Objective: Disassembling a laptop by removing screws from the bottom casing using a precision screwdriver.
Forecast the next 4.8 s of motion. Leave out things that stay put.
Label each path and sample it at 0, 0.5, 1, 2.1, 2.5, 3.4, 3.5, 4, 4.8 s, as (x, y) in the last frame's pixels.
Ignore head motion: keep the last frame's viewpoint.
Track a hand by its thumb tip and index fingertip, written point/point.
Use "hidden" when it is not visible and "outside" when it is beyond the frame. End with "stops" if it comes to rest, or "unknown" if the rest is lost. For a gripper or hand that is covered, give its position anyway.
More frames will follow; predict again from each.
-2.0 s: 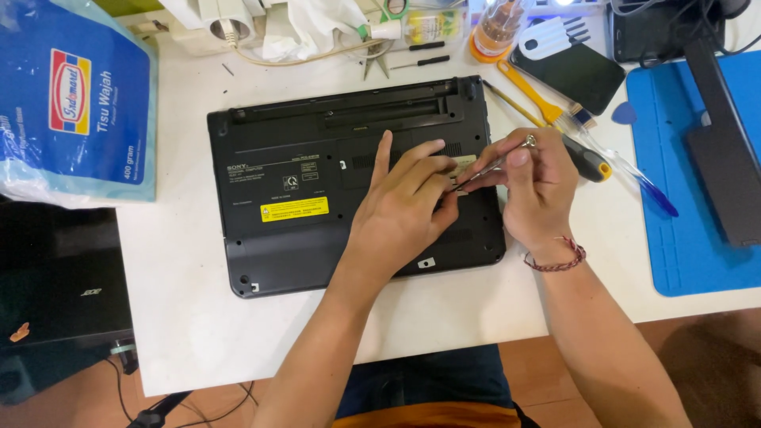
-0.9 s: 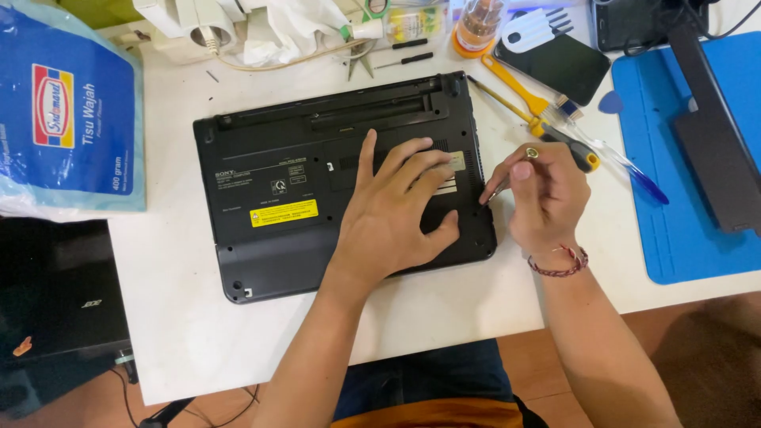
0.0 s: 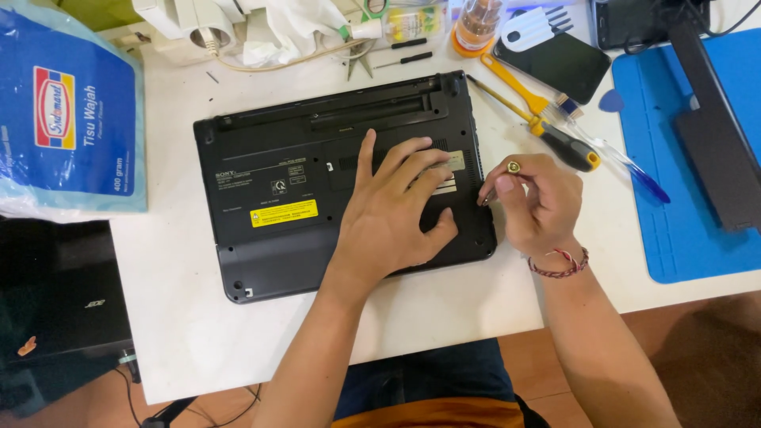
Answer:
silver precision screwdriver: (501, 184) (494, 193) (506, 204) (499, 204) (499, 205) (497, 202) (492, 203) (493, 205) (527, 198)
right hand: (506, 176)/(494, 174) (486, 190)/(484, 190) (492, 205)/(533, 189) (498, 203)/(507, 198) (499, 207)/(508, 198) (497, 205)/(503, 193) (489, 202)/(498, 200) (484, 206)/(502, 201) (516, 194)/(549, 187)

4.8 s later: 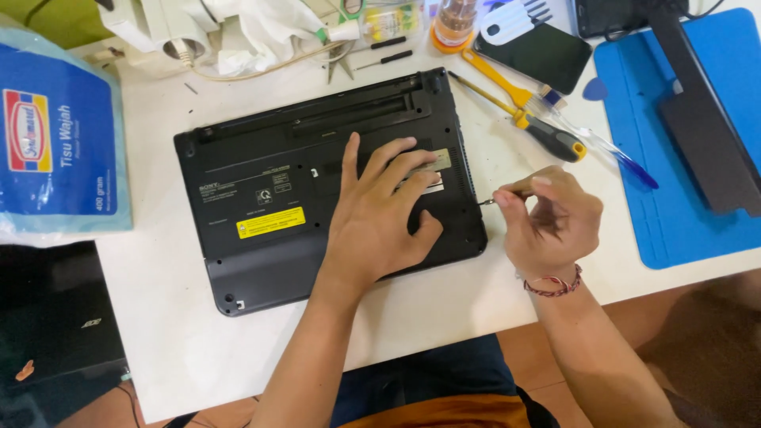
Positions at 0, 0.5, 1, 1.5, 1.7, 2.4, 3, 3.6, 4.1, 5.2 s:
silver precision screwdriver: (514, 194) (734, 85) (696, 79) (693, 82) (598, 108) (303, 214) (296, 220) (294, 220) (287, 217) (301, 208)
left hand: (421, 209)/(433, 183) (509, 194)/(516, 184) (590, 198)/(598, 182) (527, 191)/(543, 181) (423, 185)/(453, 176) (234, 215)/(238, 205) (296, 242)/(275, 203) (312, 250)/(277, 200) stops
right hand: (503, 190)/(534, 182) outside (702, 53)/(712, 49) (727, 54)/(736, 50) (626, 85)/(643, 81) (305, 197)/(303, 188) (297, 208)/(294, 200) (295, 213)/(291, 200) (290, 213)/(272, 200) (305, 202)/(290, 175)

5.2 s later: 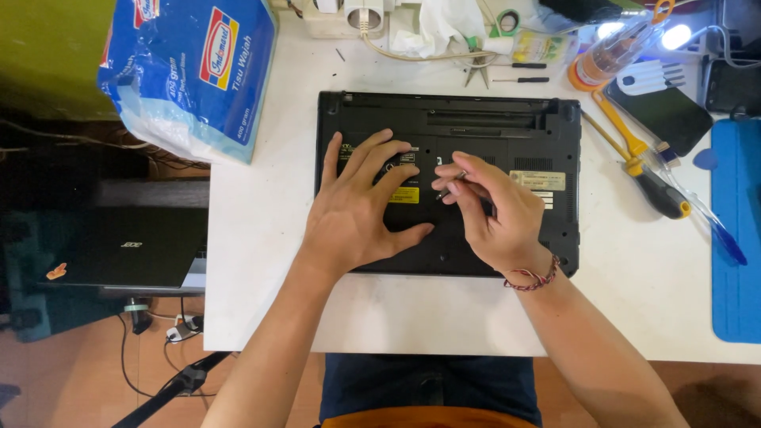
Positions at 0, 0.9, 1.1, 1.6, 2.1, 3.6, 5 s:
silver precision screwdriver: (452, 185) (448, 192) (449, 192) (443, 196) stops
right hand: (455, 182)/(457, 153) (440, 189)/(451, 170) (442, 190)/(453, 171) (441, 194)/(436, 173) (440, 196)/(440, 183) (437, 198)/(441, 185) (439, 193)/(432, 184)

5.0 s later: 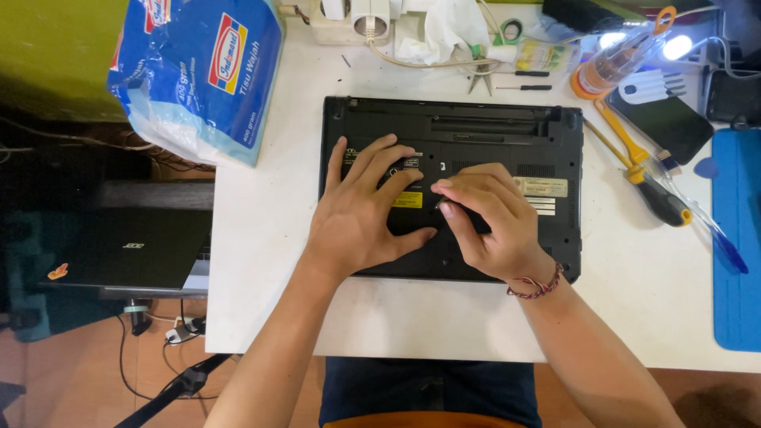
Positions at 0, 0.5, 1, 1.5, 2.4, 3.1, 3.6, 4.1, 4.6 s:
right hand: (443, 198)/(436, 188) (447, 199)/(448, 191) (438, 203)/(432, 193) (441, 201)/(437, 191) (448, 196)/(440, 189) (457, 192)/(458, 181) (454, 192)/(452, 185) (441, 199)/(434, 188) (436, 200)/(425, 187)

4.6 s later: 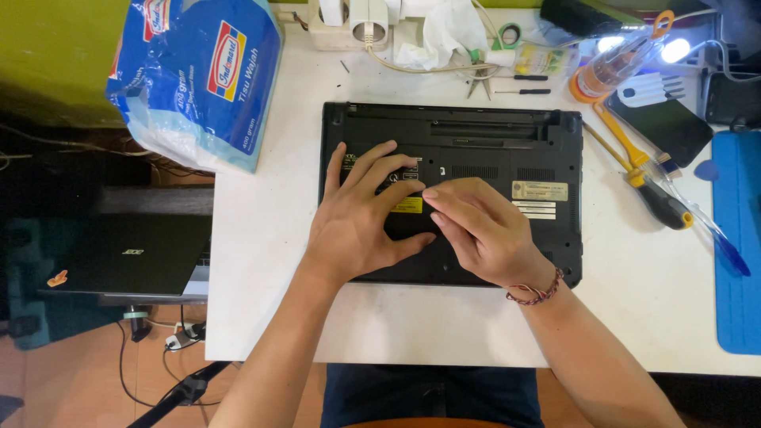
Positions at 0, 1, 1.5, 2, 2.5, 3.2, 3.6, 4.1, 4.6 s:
silver precision screwdriver: (435, 206) (438, 206) (438, 205) (449, 208) (461, 203) (600, 166) (612, 191) (609, 197) (628, 197)
left hand: (426, 237)/(420, 188) (429, 238)/(420, 189) (428, 236)/(419, 190) (428, 238)/(419, 189) (424, 234)/(422, 208) (371, 170)/(373, 168) (336, 166)/(336, 166) (313, 167)/(317, 169) (279, 191)/(288, 197)
right hand: (435, 206)/(423, 193) (441, 204)/(428, 191) (442, 206)/(436, 197) (450, 206)/(449, 197) (464, 197)/(472, 186) (616, 121)/(618, 99) (643, 149)/(590, 146) (651, 154)/(620, 186) (682, 160)/(638, 189)

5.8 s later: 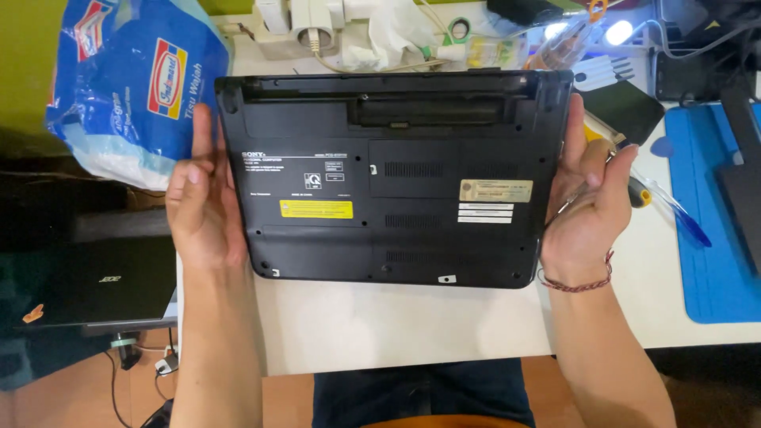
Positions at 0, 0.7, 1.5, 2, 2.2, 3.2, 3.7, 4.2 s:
black Sony laptop: (392, 181) (402, 183) (390, 197) (391, 201) (391, 200) (393, 201) (393, 201) (419, 218)
silver precision screwdriver: (583, 187) (590, 200) (597, 181) (597, 186) (596, 177) (580, 178) (577, 183) hidden
left hand: (199, 172)/(205, 194) (198, 179)/(211, 190) (176, 239)/(192, 242) (181, 243)/(197, 240) (178, 246)/(199, 243) (173, 237)/(200, 241) (180, 231)/(202, 243) (221, 289)/(240, 284)
right hand: (631, 149)/(586, 186) (650, 160)/(600, 196) (644, 150)/(598, 186) (644, 152)/(595, 190) (641, 145)/(596, 182) (624, 137)/(592, 175) (624, 136)/(585, 178) (661, 138)/(621, 186)

